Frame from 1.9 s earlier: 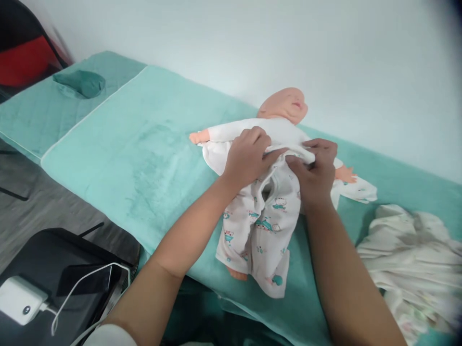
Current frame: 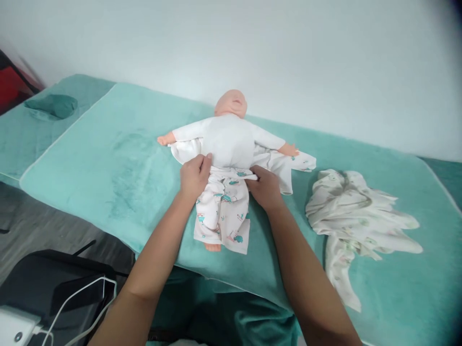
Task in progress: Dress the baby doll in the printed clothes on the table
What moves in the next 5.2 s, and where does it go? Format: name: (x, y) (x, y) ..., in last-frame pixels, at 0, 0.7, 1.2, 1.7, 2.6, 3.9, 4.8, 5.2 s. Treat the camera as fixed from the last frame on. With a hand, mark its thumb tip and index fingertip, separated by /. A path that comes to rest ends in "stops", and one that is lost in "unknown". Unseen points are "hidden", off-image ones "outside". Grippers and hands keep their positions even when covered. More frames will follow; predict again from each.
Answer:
white baby pants with teal print: (224, 207) (224, 214) (225, 216) (225, 226) (226, 230) hidden hidden hidden
left hand: (210, 155)/(203, 172) (216, 188)/(205, 188) (215, 192)/(207, 189) (207, 210)/(199, 213) (216, 239)/(206, 206) (163, 255)/(170, 252) unknown
right hand: (244, 176)/(248, 180) (234, 188)/(247, 195) (240, 191)/(245, 191) (239, 209)/(247, 212) (225, 241)/(239, 213) outside/(277, 280) unknown

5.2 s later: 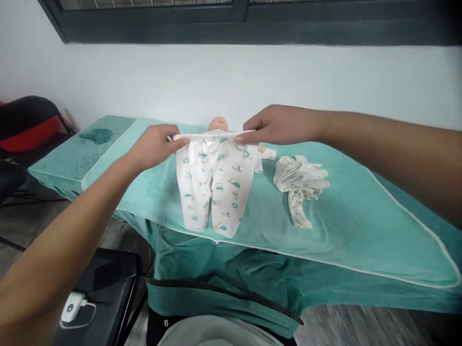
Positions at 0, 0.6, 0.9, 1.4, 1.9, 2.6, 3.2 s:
baby doll: (218, 126) (218, 126) (218, 126) (215, 145) (183, 132) (174, 136) (174, 136)
white baby pants with teal print: (214, 178) (191, 158) (192, 171) (187, 161) (187, 161) (189, 170) (195, 180)
white baby shirt with teal print: (260, 159) (260, 159) (260, 159) (260, 159) (260, 159) (224, 154) (232, 170)
left hand: (190, 141)/(175, 148) (194, 165)/(183, 148) (192, 173)/(193, 166) (217, 153)/(214, 152) (179, 135)/(180, 137) (183, 178)/(193, 169) (194, 174)/(202, 169)

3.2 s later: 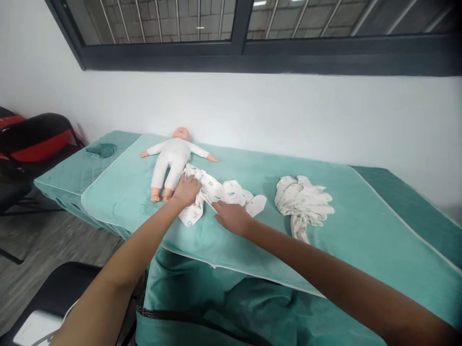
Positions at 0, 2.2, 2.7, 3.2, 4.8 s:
white baby pants with teal print: (191, 200) hidden (96, 283) stops
white baby shirt with teal print: (227, 194) hidden (100, 292) stops
right hand: (217, 215)/(216, 211) (213, 292)/(209, 292) (262, 236)/(255, 231) (289, 204)/(294, 195) outside

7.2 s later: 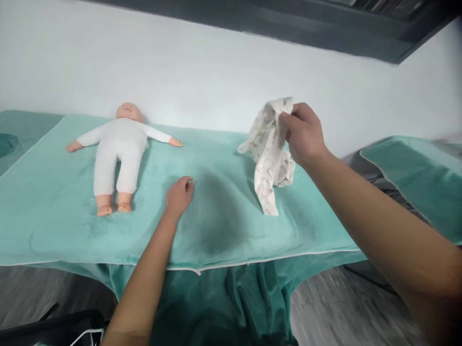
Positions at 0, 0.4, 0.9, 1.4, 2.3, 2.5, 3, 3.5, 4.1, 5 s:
cream baby shirt with green print: hidden (201, 188) (206, 186) (210, 188) (224, 190) (216, 195) (216, 188) (208, 187) (201, 185) (200, 168)
left hand: (192, 183)/(192, 181) (183, 177)/(178, 169) (179, 176)/(178, 171) unknown

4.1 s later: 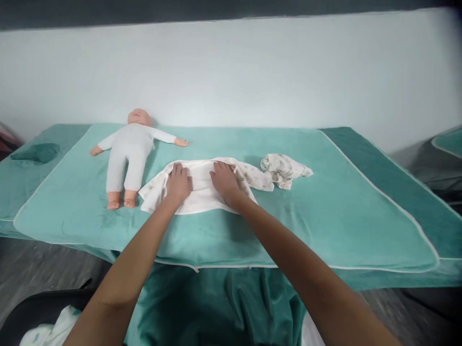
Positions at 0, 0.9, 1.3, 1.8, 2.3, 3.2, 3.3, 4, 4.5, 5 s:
cream baby shirt with green print: (202, 185) (203, 168) (204, 171) (201, 171) (203, 172) stops
left hand: (189, 177)/(187, 171) (188, 159)/(184, 147) (189, 160)/(188, 154) (196, 188)/(194, 191) (193, 190)/(191, 194) stops
right hand: (214, 172)/(213, 166) (222, 158)/(217, 144) (218, 159)/(214, 157) (220, 194)/(221, 188) (226, 194)/(224, 196) (260, 163)/(263, 161) (264, 160)/(267, 156) (255, 166)/(250, 161) (248, 161)/(243, 156) (181, 162)/(179, 161)

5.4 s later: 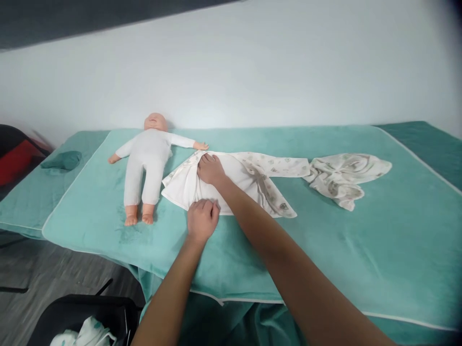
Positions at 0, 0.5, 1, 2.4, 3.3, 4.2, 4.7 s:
baby doll: (149, 153) (149, 153) (149, 153) (151, 157) (225, 165) (231, 177) (231, 176)
cream baby shirt with green print: (230, 180) (230, 180) (220, 182) (203, 188) stops
left hand: (214, 202)/(213, 212) (211, 203)/(211, 211) (212, 202)/(211, 210) (137, 157)/(146, 159) (214, 182)/(211, 159) (208, 175)/(214, 175) (197, 171)/(195, 162)
right hand: (197, 165)/(197, 159) (197, 173)/(200, 161) (229, 167)/(232, 157) (154, 129)/(166, 128) (219, 128)/(228, 120) (195, 166)/(197, 158) (192, 155)/(200, 151)

